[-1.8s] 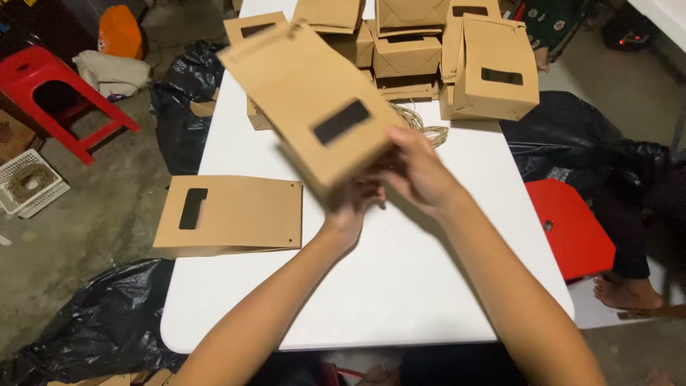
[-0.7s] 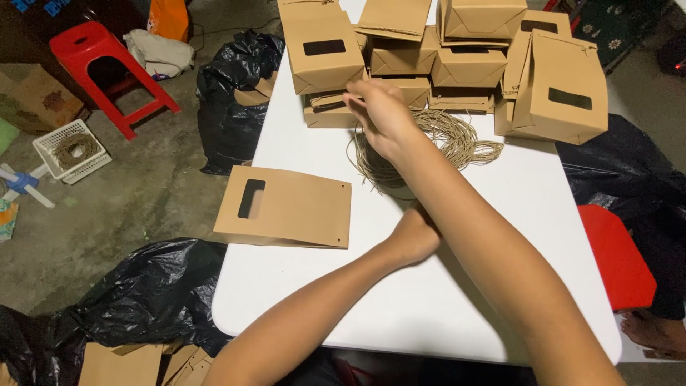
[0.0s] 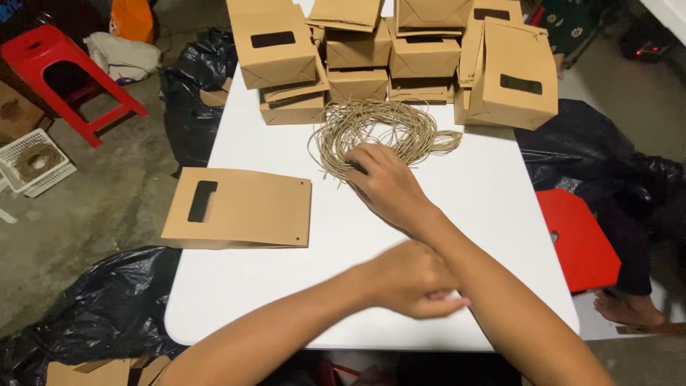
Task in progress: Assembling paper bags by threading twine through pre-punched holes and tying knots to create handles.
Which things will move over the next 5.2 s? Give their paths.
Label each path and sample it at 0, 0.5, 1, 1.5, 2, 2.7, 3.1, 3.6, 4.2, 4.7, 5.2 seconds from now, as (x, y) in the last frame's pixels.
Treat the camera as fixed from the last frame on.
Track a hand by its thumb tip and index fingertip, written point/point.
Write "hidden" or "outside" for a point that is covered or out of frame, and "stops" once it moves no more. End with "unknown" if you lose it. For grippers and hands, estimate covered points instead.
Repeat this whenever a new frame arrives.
brown paper bag with window: (239, 208) (239, 208) (239, 208) (239, 208) (239, 208) (284, 192) (334, 154) (368, 167) stops
strand of twine: hidden hidden (435, 126) (478, 155) (461, 198) (459, 203) (464, 186) (425, 129) (432, 146) stops
left hand: (469, 302)/(434, 296) (376, 162)/(360, 180) (379, 158)/(366, 174) (378, 160)/(369, 178) (315, 150)/(300, 153) (317, 137)/(306, 142) (345, 144)/(317, 107) (339, 132)/(330, 128) (326, 131)/(318, 130) (336, 134)/(328, 134) (336, 135)/(330, 133)
right hand: (352, 179)/(353, 179) (367, 200)/(366, 187) (441, 120)/(442, 129) (387, 153)/(388, 139) (361, 174)/(352, 170) (348, 185)/(357, 182) (385, 156)/(381, 150) (426, 143)/(427, 120) (423, 130)/(422, 136) (420, 134)/(418, 140) (426, 132)/(423, 140)

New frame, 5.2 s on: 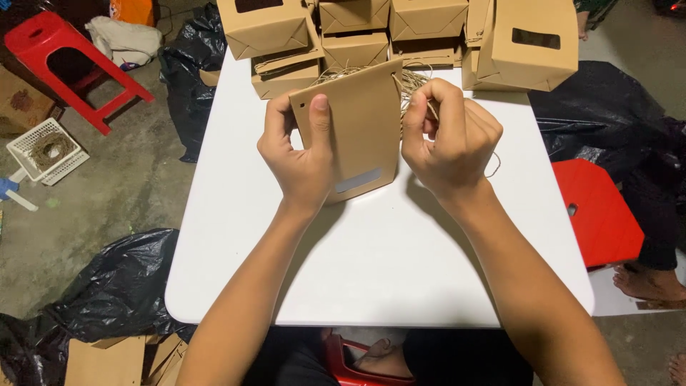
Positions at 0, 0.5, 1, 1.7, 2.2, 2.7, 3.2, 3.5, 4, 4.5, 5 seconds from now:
brown paper bag with window: (354, 131) (356, 131) (358, 132) (358, 137) (352, 142) (361, 163) (358, 167) (366, 173) (369, 150) (353, 136) (358, 140)
strand of twine: (431, 109) (441, 103) (424, 98) (420, 134) (359, 197) (371, 195) (366, 192) (378, 200) (389, 155) (294, 116) (273, 120)
left hand: (322, 100)/(316, 99) (323, 101)/(317, 100) (326, 103)/(319, 101) (326, 111)/(323, 99) (327, 139)/(326, 84) (343, 155)/(343, 126) (341, 147)/(345, 125) (356, 155)/(355, 130) (341, 118)/(346, 123) (228, 78)/(256, 84) (125, 93)/(152, 93)
right hand: (423, 93)/(420, 102) (436, 83)/(432, 90) (410, 91)/(412, 94) (423, 97)/(398, 97) (354, 177)/(357, 180) (418, 80)/(402, 112) (372, 136)/(396, 103) (372, 140)/(396, 111) (353, 191)/(374, 107) (371, 139)/(362, 126) (382, 134)/(372, 120)

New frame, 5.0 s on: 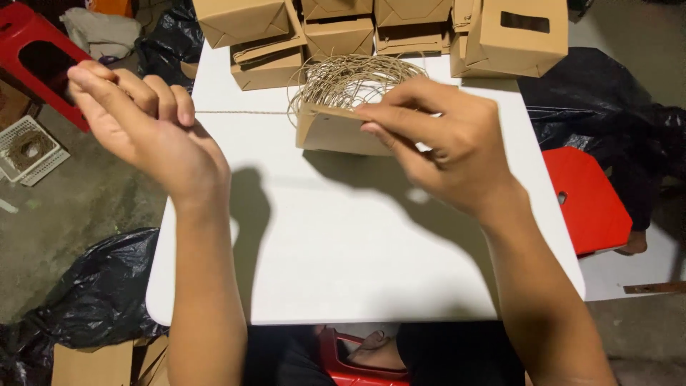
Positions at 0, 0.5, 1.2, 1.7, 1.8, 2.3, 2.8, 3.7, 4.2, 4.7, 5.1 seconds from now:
brown paper bag with window: (341, 131) (354, 132) (308, 93) (320, 90) (325, 93) (364, 131) (406, 148) (404, 155) (403, 156) (403, 162) (406, 158)
strand of twine: (252, 112) (310, 78) (400, 27) (448, 36) (448, 31) (440, 92) (473, 97) (426, 111) (413, 110) (413, 120) (393, 120)
left hand: (81, 83)/(114, 83) (324, 108)/(325, 106) (257, 62)/(243, 110) (265, 61)/(267, 60) (272, 67)/(251, 45) (323, 91)/(305, 80) (374, 129)/(360, 108) (377, 131)/(376, 111) (362, 130)/(350, 107) (359, 132)/(363, 123) (330, 128)/(329, 130)
right hand: (369, 124)/(357, 110) (388, 107)/(386, 67) (529, 66)/(509, 52) (614, 9)/(559, 20) (642, 14)/(597, 3) (554, 53)/(520, 68) (394, 93)/(389, 101) (389, 92)/(395, 105) (386, 100)/(393, 94) (382, 116)/(390, 106) (405, 98)/(394, 101)

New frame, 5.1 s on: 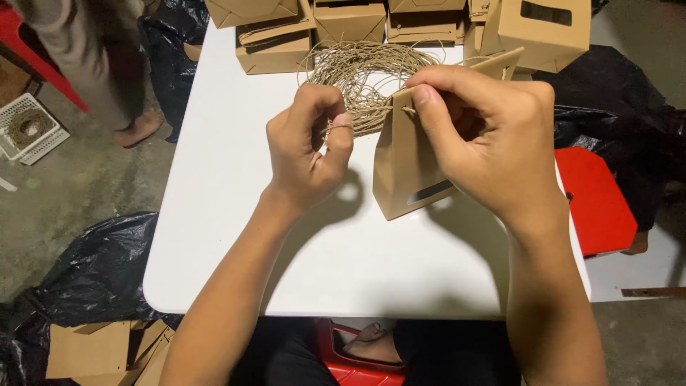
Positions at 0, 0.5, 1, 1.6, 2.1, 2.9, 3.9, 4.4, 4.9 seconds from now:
brown paper bag with window: (420, 150) (425, 139) (428, 123) (423, 125) (420, 127) (487, 105) (458, 120) (470, 109) (475, 102)
strand of twine: (407, 110) (419, 97) (390, 63) (356, 56) (347, 60) (351, 71) (455, 103) (469, 95) (469, 84)
left hand: (341, 116)/(339, 118) (300, 103)/(299, 114) (261, 74)/(259, 85) (238, 44)/(249, 47) (232, 46)/(248, 47) (237, 42)/(242, 47) (296, 62)/(304, 73) (313, 73)/(327, 53) (332, 85)/(336, 61)
right hand: (422, 86)/(410, 90) (456, 48)/(447, 60) (463, 28)/(463, 49) (457, 39)/(455, 53) (456, 42)/(455, 59) (340, 151)/(354, 95) (323, 138)/(324, 134) (331, 137)/(328, 139) (347, 125)/(338, 124)

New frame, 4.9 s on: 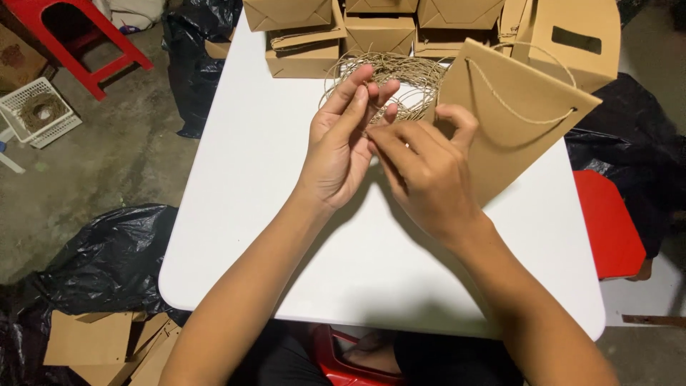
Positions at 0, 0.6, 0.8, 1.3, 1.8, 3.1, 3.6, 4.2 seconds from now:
brown paper bag with window: (509, 123) (515, 116) (519, 115) (518, 119) (521, 113) (530, 124) (537, 136) (532, 133)
strand of twine: (504, 105) (511, 96) (515, 96) (512, 97) (513, 88) (520, 82) (532, 89) (519, 88)
left hand: (366, 96)/(371, 72) (397, 115)/(405, 101) (399, 118)/(398, 106) (405, 118)/(410, 97) (390, 108)/(401, 105) (367, 91)/(372, 87) (385, 114)/(390, 114) (391, 109)/(398, 113)
right hand: (379, 136)/(370, 135) (406, 115)/(407, 127) (406, 116)/(402, 124) (407, 118)/(402, 124) (395, 119)/(401, 115) (408, 117)/(397, 112) (403, 109)/(399, 111) (400, 120)/(402, 124)

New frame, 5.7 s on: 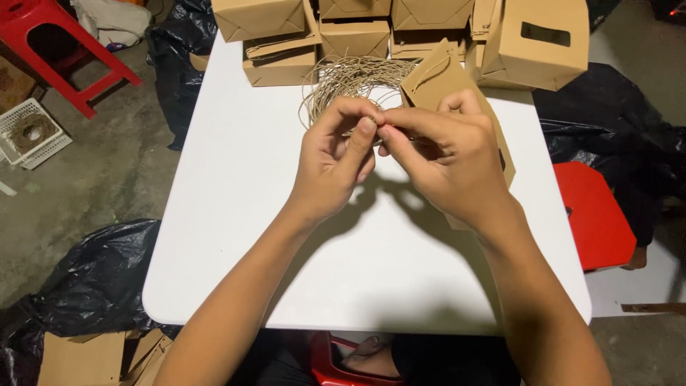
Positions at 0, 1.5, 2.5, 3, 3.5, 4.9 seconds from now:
brown paper bag with window: (472, 118) (482, 122) (488, 133) (529, 133) (540, 161) (547, 157)
strand of twine: (413, 96) (401, 115) (389, 124) (386, 117) (398, 123) (402, 135)
left hand: (370, 122)/(376, 123) (373, 128)/(371, 88) (379, 128)/(385, 115) (374, 119)/(378, 114) (375, 123)/(377, 127) (363, 130)/(362, 140)
right hand: (383, 128)/(375, 117) (403, 116)/(409, 123) (391, 120)/(391, 117) (403, 112)/(408, 120) (412, 112)/(422, 121) (422, 126)/(422, 139)

